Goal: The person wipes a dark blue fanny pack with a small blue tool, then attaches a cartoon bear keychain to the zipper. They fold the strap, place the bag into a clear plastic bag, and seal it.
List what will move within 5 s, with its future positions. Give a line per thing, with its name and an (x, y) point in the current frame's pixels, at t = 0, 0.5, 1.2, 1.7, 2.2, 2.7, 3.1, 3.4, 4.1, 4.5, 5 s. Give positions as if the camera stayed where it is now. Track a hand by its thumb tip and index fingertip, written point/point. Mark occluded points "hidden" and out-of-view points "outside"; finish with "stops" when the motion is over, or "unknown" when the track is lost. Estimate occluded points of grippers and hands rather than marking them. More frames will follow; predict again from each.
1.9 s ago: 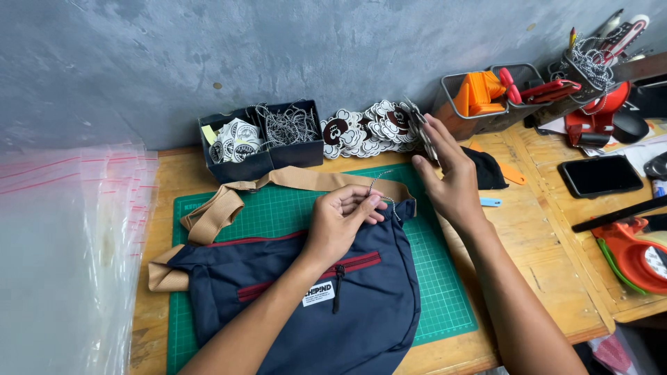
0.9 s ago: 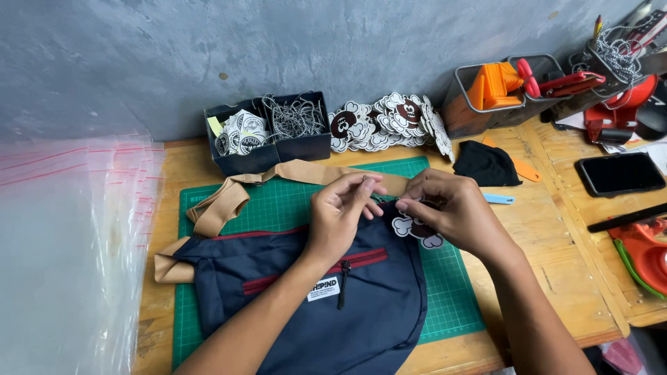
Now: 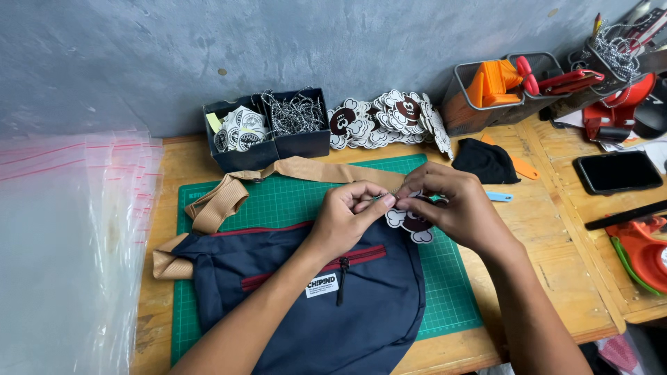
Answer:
cartoon skull-and-crossbones tag: (415, 219) (413, 213) (412, 215) (406, 217) (399, 210) (398, 217) (397, 217) (394, 221) (394, 225) (395, 221) (393, 215)
thin black-and-white string: (379, 199) (386, 197) (395, 192) (395, 193) (393, 186) (396, 185) (397, 183) (389, 192) (394, 198) (390, 200) (387, 193)
left hand: (392, 200)/(390, 200) (390, 200)/(391, 195) (390, 198)/(393, 195) (388, 197)/(392, 193) (380, 176)/(393, 175) (391, 191)/(399, 185) (390, 190)/(393, 197) (390, 192)/(388, 199) (403, 204)/(393, 207) (385, 202)/(385, 201) (381, 193)/(389, 183)
right hand: (396, 204)/(399, 198) (404, 196)/(404, 161) (397, 201)/(395, 191) (397, 203)/(398, 196) (399, 187)/(401, 186) (405, 178)/(403, 180) (414, 173)/(411, 150) (391, 194)/(385, 185) (398, 181)/(391, 180) (393, 184)/(389, 175) (396, 184)/(398, 162)

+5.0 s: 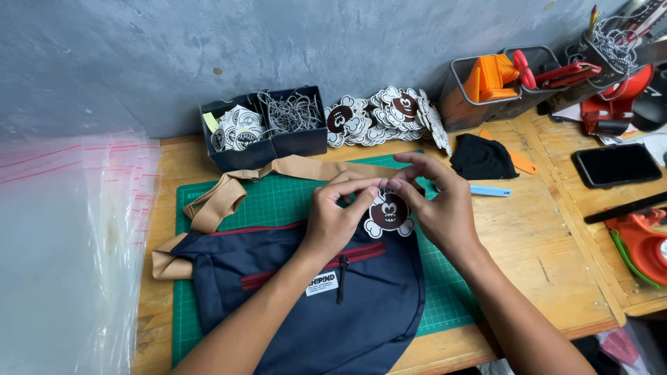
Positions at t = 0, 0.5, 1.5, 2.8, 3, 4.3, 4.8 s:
cartoon skull-and-crossbones tag: (390, 211) (388, 207) (383, 217) (382, 218) (383, 217) (383, 224) (383, 234)
left hand: (377, 190)/(385, 180) (376, 203)/(389, 183) (369, 188)/(367, 196) (369, 185)/(371, 181) (371, 185)/(372, 181) (382, 198)/(380, 201) (374, 159)/(378, 162)
right hand: (392, 181)/(394, 158) (391, 182)/(396, 158) (385, 191)/(386, 157) (376, 189)/(374, 181) (378, 186)/(377, 180) (396, 171)/(393, 165) (385, 233)/(381, 213)

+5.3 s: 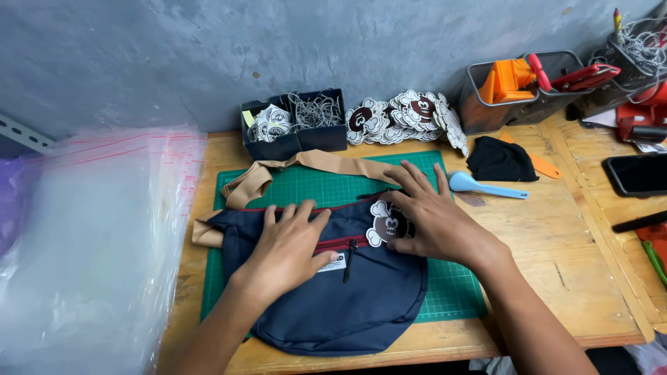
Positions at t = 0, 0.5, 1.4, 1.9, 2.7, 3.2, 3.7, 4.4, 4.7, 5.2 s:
navy bag with tan strap: (324, 268) (330, 266) (324, 280) (325, 278) (317, 286) (312, 283) (323, 281) (321, 286) (316, 296) (314, 295)
cartoon skull-and-crossbones tag: (389, 224) (386, 242) (330, 251) stops
left hand: (328, 255)/(326, 214) (338, 238)/(332, 207) (278, 222)/(268, 219) (272, 196)/(252, 181) (264, 191)/(254, 182) (233, 183)/(228, 184) (214, 177)/(212, 158) (245, 210)/(250, 196) (235, 180)/(231, 173) (268, 191)/(268, 206)
right hand: (388, 250)/(388, 206) (386, 210)/(384, 206) (337, 186)/(334, 179) (293, 203)/(294, 204) (320, 199)/(311, 174) (356, 173)/(353, 162) (379, 156)/(389, 157) (384, 164)/(408, 184) (376, 197)/(386, 205) (275, 212)/(271, 189)

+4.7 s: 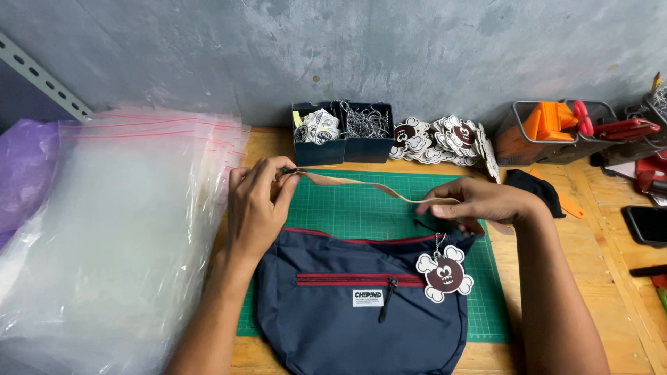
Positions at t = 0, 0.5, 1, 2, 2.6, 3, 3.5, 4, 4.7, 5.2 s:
navy bag with tan strap: (363, 301) (365, 300) (363, 294) (363, 295) (357, 292) (360, 293) (368, 292) stops
left hand: (298, 176)/(296, 168) (333, 191)/(332, 206) (339, 194)/(333, 190) (300, 174)/(303, 189) (250, 164)/(252, 175) (311, 233)/(299, 226) (246, 182)/(234, 163) (284, 212)/(273, 201) (266, 180)/(263, 160) (247, 163)/(247, 147)
right hand: (428, 212)/(432, 221) (335, 213)/(332, 190) (349, 204)/(344, 170) (354, 196)/(356, 163) (440, 213)/(433, 201) (417, 229)/(413, 197) (436, 224)/(448, 225) (454, 208)/(468, 216) (452, 207)/(472, 216) (443, 204)/(459, 219)

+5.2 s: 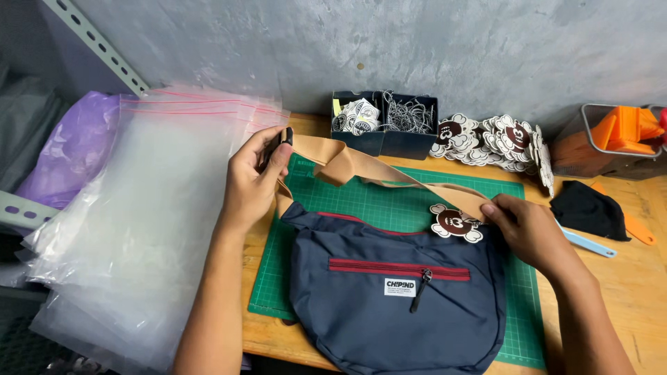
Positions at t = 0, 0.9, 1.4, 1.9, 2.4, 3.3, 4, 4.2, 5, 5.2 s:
navy bag with tan strap: (398, 290) (394, 272) (392, 273) (393, 273) (396, 286) (403, 284) (401, 278) (401, 280) (391, 287) (390, 288)
left hand: (287, 147)/(288, 130) (239, 132)/(242, 121) (311, 188)/(302, 162) (245, 146)/(260, 149) (242, 177)/(239, 147) (230, 141)/(239, 137) (218, 144)/(213, 136) (215, 143)/(211, 146) (193, 134)/(245, 131) (202, 133)/(268, 146)
right hand: (486, 208)/(502, 227) (510, 203)/(518, 218) (512, 204)/(517, 218) (513, 194)/(506, 195) (500, 191)/(493, 205) (512, 196)/(505, 202) (521, 197)/(515, 187) (522, 213)/(513, 207) (498, 238)/(474, 246) (501, 240)/(478, 246)

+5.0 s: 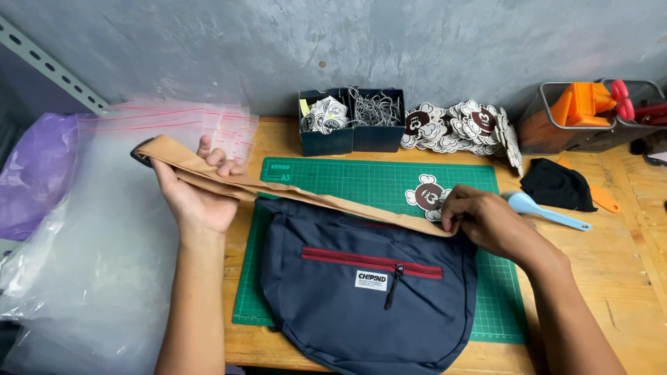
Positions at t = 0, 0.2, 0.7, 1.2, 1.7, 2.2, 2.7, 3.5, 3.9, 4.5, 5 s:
navy bag with tan strap: (369, 283) (368, 285) (362, 300) (367, 305) (375, 305) (370, 302) (369, 301) (368, 296) (363, 293) stops
left hand: (149, 152)/(206, 143) (158, 150)/(231, 155) (268, 156)/(280, 186) (316, 200)/(307, 159) (316, 205)/(324, 183) (315, 206)/(325, 194) (309, 202)/(313, 196) (313, 198)/(326, 195) (302, 199)/(325, 194) (307, 204)/(317, 195) (343, 234)/(344, 225)
right hand: (470, 223)/(448, 233) (473, 225)/(452, 233) (377, 212)/(368, 187) (316, 145)/(313, 112) (392, 186)/(374, 155) (405, 211)/(388, 180) (392, 218)/(392, 203) (392, 197)/(388, 185) (390, 205)/(390, 194) (396, 193)/(389, 179) (398, 200)/(393, 187)

